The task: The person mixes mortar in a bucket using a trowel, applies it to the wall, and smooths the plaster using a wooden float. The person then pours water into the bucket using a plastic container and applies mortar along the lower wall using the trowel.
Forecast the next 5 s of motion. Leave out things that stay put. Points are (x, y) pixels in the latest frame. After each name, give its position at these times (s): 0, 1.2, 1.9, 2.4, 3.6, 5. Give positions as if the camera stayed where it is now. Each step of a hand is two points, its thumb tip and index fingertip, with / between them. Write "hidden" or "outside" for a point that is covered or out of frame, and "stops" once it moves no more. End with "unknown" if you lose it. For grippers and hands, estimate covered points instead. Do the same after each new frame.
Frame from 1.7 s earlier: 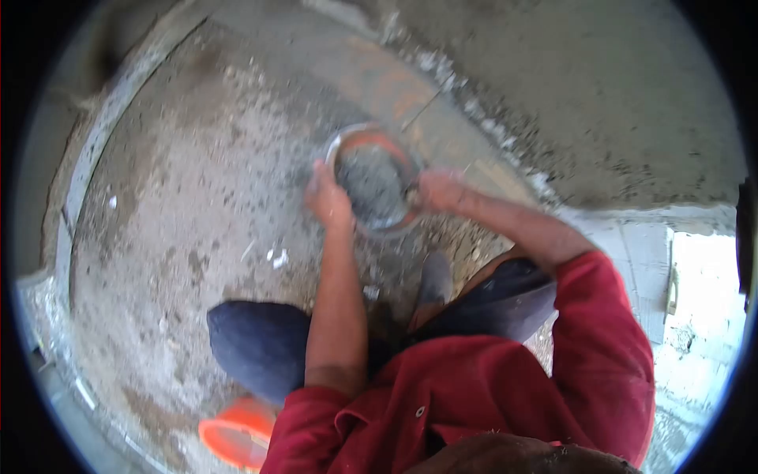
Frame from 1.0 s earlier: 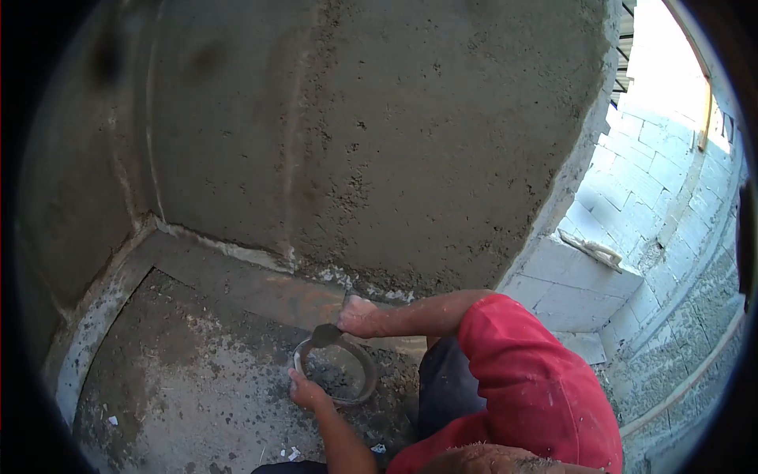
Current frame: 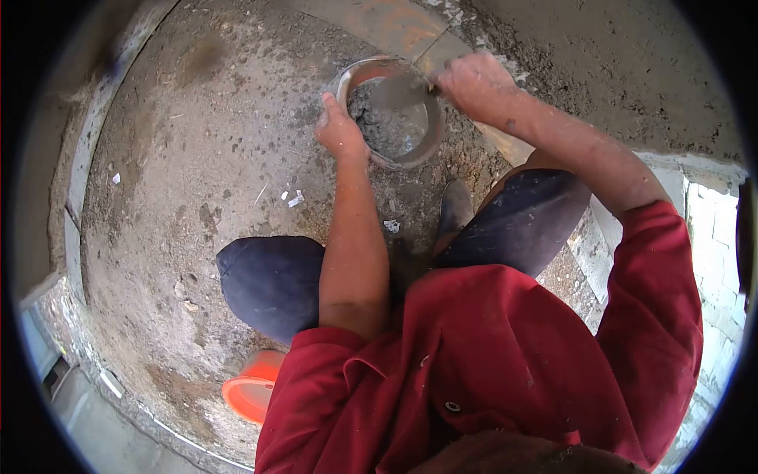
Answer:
mortar-coated bucket: (388, 113) (385, 110) (389, 112) (387, 112) (387, 114) (395, 99)
metal trowel: (417, 88) (389, 118) (383, 79) (424, 130) (400, 85) (419, 115)
left hand: (324, 94)/(340, 98) (325, 93)/(344, 96) (321, 94)/(341, 97) (325, 92)/(347, 94) (321, 96)/(343, 97) (376, 78)/(365, 71)
right hand: (448, 93)/(443, 88) (415, 120)/(413, 118) (409, 69)/(407, 67) (430, 135)/(436, 129) (437, 86)/(437, 82) (423, 140)/(428, 120)

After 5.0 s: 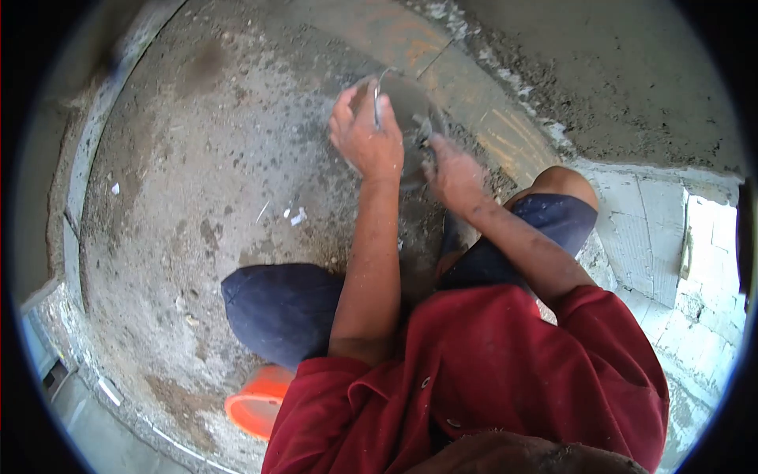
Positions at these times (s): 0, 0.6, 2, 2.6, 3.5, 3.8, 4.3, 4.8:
mortar-coated bucket: (403, 121) (400, 126) (395, 131) (400, 134) (394, 132) (393, 132) (400, 125) (411, 83)
metal trowel: (425, 136) (420, 123) (425, 145) (415, 77) (426, 141) (399, 143) (401, 120) (407, 145)
left hand: (384, 99)/(372, 91) (322, 102)/(342, 110) (324, 104)/(343, 110) (327, 103)/(340, 112) (322, 106)/(341, 110) (322, 104)/(339, 108) (318, 112)/(343, 113) (340, 108)/(356, 125)
right hand: (429, 162)/(435, 141) (455, 136)/(447, 125) (443, 150)/(440, 148) (435, 75)/(434, 77) (443, 144)/(437, 138) (429, 141)/(424, 138) (425, 121)/(416, 116) (433, 149)/(426, 138)

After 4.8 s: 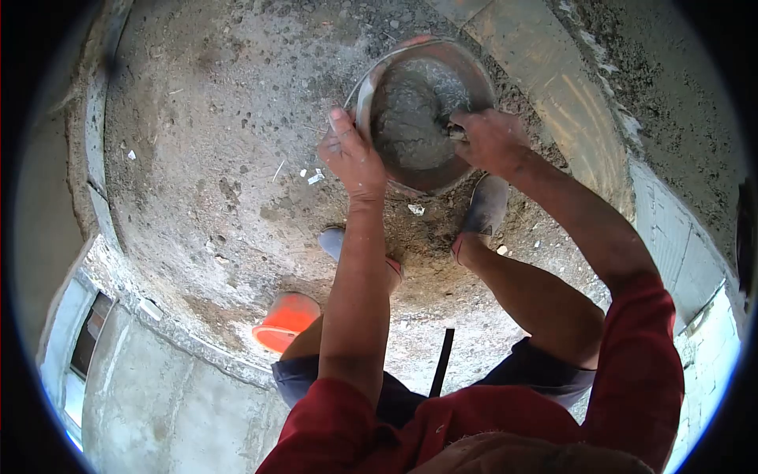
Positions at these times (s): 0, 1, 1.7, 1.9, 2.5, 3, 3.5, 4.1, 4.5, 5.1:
mortar-coated bucket: (425, 116) (438, 138) (438, 138) (438, 138) (388, 144) (257, 395) (303, 467) hidden hidden outside
metal trowel: (436, 128) hidden hidden hidden (464, 88) (340, 340) (576, 60) hidden outside (533, 9)
left hand: (337, 106)/(367, 110) outside/(337, 450) (365, 468)/(342, 436) (344, 384)/(306, 338) (397, 164)/(392, 147) (324, 366)/(319, 350) (334, 454)/(313, 420) outside outside (349, 451)/(315, 420)

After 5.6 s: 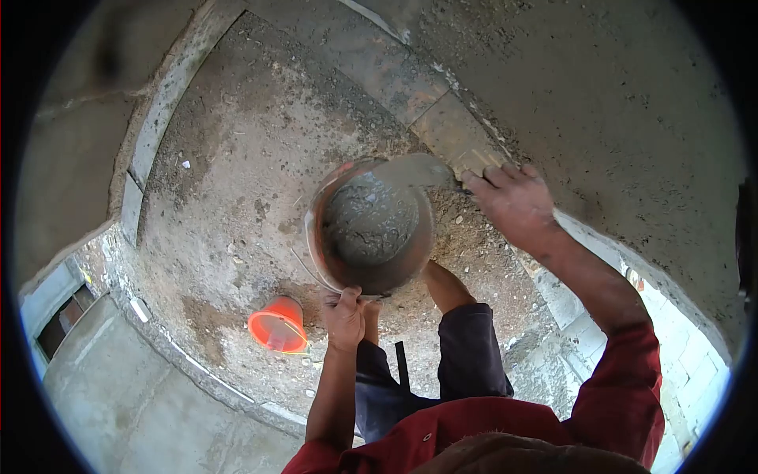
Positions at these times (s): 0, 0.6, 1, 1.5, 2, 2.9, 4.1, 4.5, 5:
mortar-coated bucket: (371, 228) (311, 337) (371, 301) (406, 211) (364, 296) (456, 426) outside outside outside
metal trowel: (432, 175) (322, 332) (599, 77) (433, 190) (347, 321) (438, 367) outside outside outside
left hand: (357, 287)/(347, 271) (297, 370)/(275, 343) (333, 359)/(312, 331) (370, 280)/(353, 245) (313, 360)/(289, 334) (355, 403)/(332, 370) outside outside outside
right hand: (488, 199)/(475, 181) (368, 343)/(352, 320) (639, 142)/(624, 125) (477, 231)/(463, 205) (388, 333)/(375, 313) (485, 383)/(480, 358) outside outside outside

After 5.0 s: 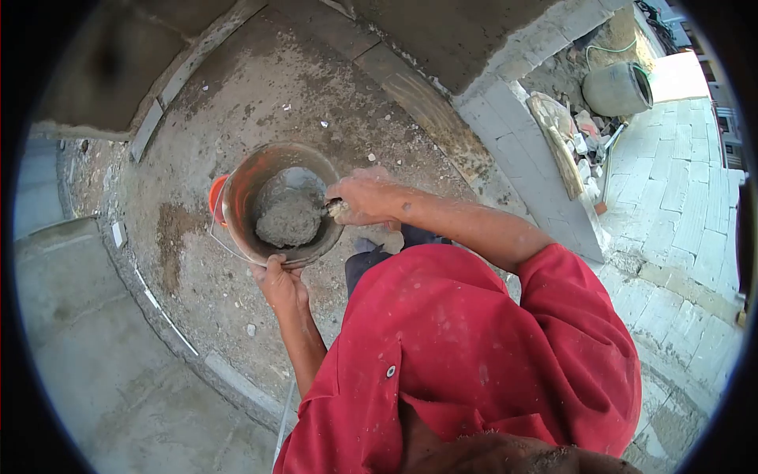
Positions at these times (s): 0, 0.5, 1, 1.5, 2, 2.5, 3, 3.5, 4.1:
mortar-coated bucket: (284, 205) (330, 239) (441, 145) (470, 119) (425, 152) (451, 129) (444, 121) (374, 185) (410, 186)
metal trowel: (308, 217) (422, 156) (529, 66) (478, 136) (530, 32) (483, 106) (455, 142) (411, 185) (508, 70)
left hand: (281, 256)/(257, 239) (341, 281)/(317, 278) (440, 184)/(416, 172) (463, 167)/(434, 139) (428, 197)/(394, 180) (446, 178)/(418, 153) (438, 169)/(409, 145) (383, 230)/(356, 223) (414, 207)/(400, 204)
right hand: (343, 223)/(332, 198) (458, 155)/(447, 158) (564, 88)/(558, 73) (515, 147)/(503, 127) (574, 47)/(576, 59) (516, 121)/(505, 103) (482, 148)/(468, 132) (440, 190)/(425, 178) (524, 88)/(522, 85)

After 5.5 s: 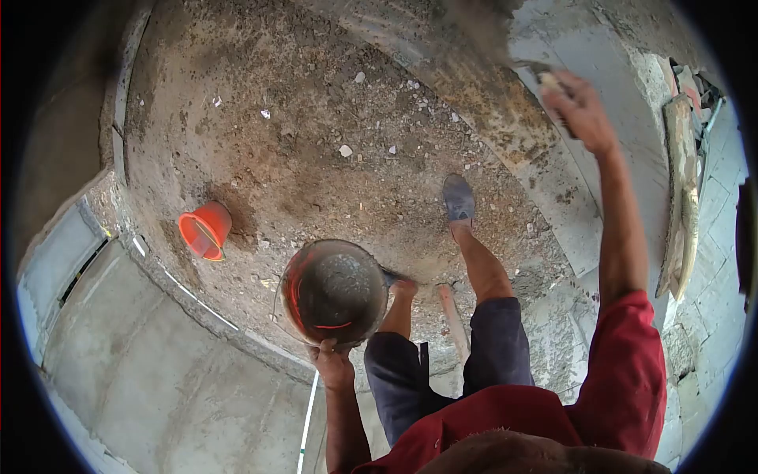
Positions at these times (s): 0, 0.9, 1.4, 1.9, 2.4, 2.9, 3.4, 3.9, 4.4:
mortar-coated bucket: (334, 293) (223, 282) (285, 318) (320, 220) (140, 271) (222, 325) (306, 279) (182, 264) (156, 313)
metal trowel: (503, 47) (257, 294) (341, 195) (360, 148) (208, 206) (228, 338) outside (115, 239) (180, 327)
left hand: (331, 342)/(317, 327) (238, 345)/(219, 320) (291, 362)/(275, 344) (314, 305)/(288, 268) (189, 342)/(148, 299) (240, 374)/(221, 359) (307, 332)/(292, 318) (227, 348)/(175, 305) (191, 378)/(174, 354)
right hand: (541, 90)/(535, 80) (298, 305)/(285, 280) (381, 189)/(386, 192) (436, 200)/(407, 160) (244, 192)/(224, 157) (258, 332)/(253, 320) (543, 50)/(524, 2) (208, 285)/(141, 247) (217, 338)/(206, 316)

